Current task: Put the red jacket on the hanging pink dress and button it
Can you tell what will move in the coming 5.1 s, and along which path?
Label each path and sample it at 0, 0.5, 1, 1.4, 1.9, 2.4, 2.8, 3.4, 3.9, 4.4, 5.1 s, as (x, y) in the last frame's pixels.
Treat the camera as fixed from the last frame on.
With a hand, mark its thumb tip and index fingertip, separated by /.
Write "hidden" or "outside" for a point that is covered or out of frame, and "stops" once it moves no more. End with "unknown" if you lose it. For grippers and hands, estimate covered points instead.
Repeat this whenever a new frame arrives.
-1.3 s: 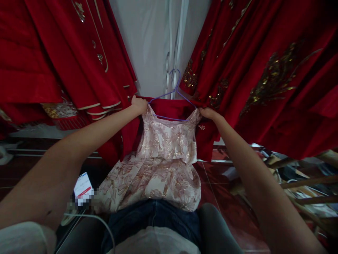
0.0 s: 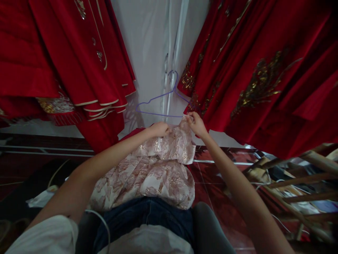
left hand: (171, 131)/(166, 133) (171, 133)/(170, 132) (171, 133)/(169, 133) (171, 133)/(169, 132) (169, 122)/(169, 124) (132, 113)/(131, 114) (132, 113)/(131, 114) (132, 113)/(130, 114) (132, 107)/(132, 108) (128, 112)/(128, 113) unknown
right hand: (187, 116)/(188, 117) (208, 116)/(208, 116) (213, 121)/(213, 120) (213, 120)/(212, 118) (192, 106)/(194, 109) (195, 105)/(197, 107) (196, 104)/(199, 106) (197, 104)/(200, 106) (197, 103)/(200, 106) (197, 104)/(200, 106) (193, 105)/(195, 109)

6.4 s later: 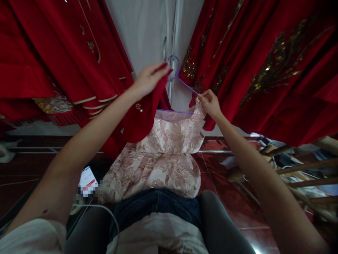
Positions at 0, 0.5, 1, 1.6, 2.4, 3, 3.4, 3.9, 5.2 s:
red jacket with flower buttons: (144, 113) (149, 105) (145, 99) (146, 94) (170, 99) (169, 103) (173, 111) (170, 113) (169, 119)
pink brocade dress: (165, 154) (164, 157) (154, 169) stops
purple hanger: (175, 90) (173, 92) (174, 79) stops
left hand: (166, 74)/(169, 77) (165, 118)/(158, 122) (153, 70)/(151, 78) (148, 82)/(147, 85) (139, 92)/(134, 83) (147, 107)/(144, 108) (168, 115)/(165, 117) (165, 114)/(165, 110) (171, 114)/(170, 115)
right hand: (199, 95)/(200, 97) (198, 94)/(201, 98) (179, 105)/(182, 103) (172, 106)/(173, 110) (214, 95)/(211, 91) (209, 119)/(206, 110) (182, 118)/(182, 111) (174, 121)/(175, 110) (173, 113)/(174, 110)

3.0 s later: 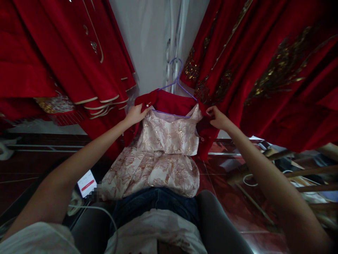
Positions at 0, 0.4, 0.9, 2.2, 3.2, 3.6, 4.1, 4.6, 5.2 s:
red jacket with flower buttons: (172, 106) (175, 114) (173, 116) (171, 122) (172, 117) (169, 123) stops
left hand: (149, 109)/(146, 109) (170, 117)/(166, 119) (167, 117)/(167, 113) (173, 117)/(172, 117) (169, 120)/(169, 117) (159, 129)/(160, 127) (148, 123)/(150, 118) (149, 125)/(149, 127) (151, 125)/(150, 124)
right hand: (211, 122)/(208, 113) (184, 121)/(184, 113) (176, 123)/(177, 113) (175, 116)/(176, 112) (186, 130)/(189, 124) (168, 135)/(167, 130) (171, 132)/(174, 129) (174, 136)/(179, 132) (171, 139)/(176, 134)

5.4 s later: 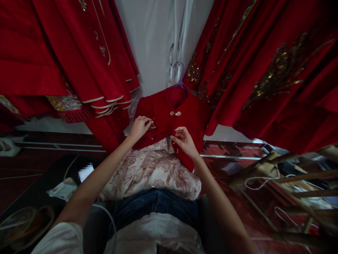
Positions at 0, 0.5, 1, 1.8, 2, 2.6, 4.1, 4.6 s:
left hand: (153, 122)/(153, 121) (156, 119)/(155, 120) (156, 121)/(155, 119) (153, 139)/(152, 133) (156, 132)/(152, 131) (154, 140)/(154, 138) stops
right hand: (172, 138)/(176, 132) (159, 125)/(161, 119) (159, 120)/(158, 119) (172, 142)/(171, 138) (169, 145)/(170, 138) (169, 145)/(171, 143) (157, 136)/(158, 135) (159, 141)/(158, 136)

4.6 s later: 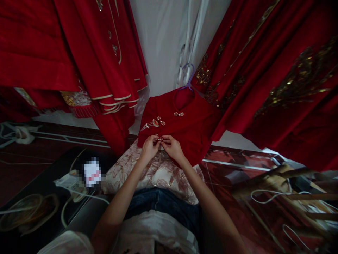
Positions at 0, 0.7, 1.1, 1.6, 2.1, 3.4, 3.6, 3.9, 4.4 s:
left hand: (159, 141)/(160, 138) (158, 140)/(159, 137) (159, 138)/(157, 138) (160, 136)/(160, 135) (160, 135)/(158, 135) (167, 117)/(169, 117) (177, 115)/(179, 113) (181, 114)/(180, 113) (181, 114)/(180, 113)
right hand: (163, 142)/(162, 137) (168, 144)/(167, 139) (166, 144)/(165, 138) (162, 139)/(163, 132) (162, 139)/(163, 133) (170, 137)/(172, 135) (172, 137)/(175, 138) stops

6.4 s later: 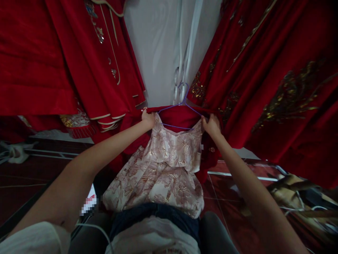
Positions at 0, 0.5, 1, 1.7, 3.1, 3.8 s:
red jacket with flower buttons: (180, 119) (179, 118) (143, 143) stops
pink brocade dress: (166, 165) (166, 165) (168, 167) (166, 167) (172, 172) (175, 173)
right hand: (203, 116)/(207, 116) (205, 114)/(208, 117) (207, 113)/(207, 123) (216, 122)/(215, 121) (231, 132)/(230, 132) (213, 117)/(211, 116)

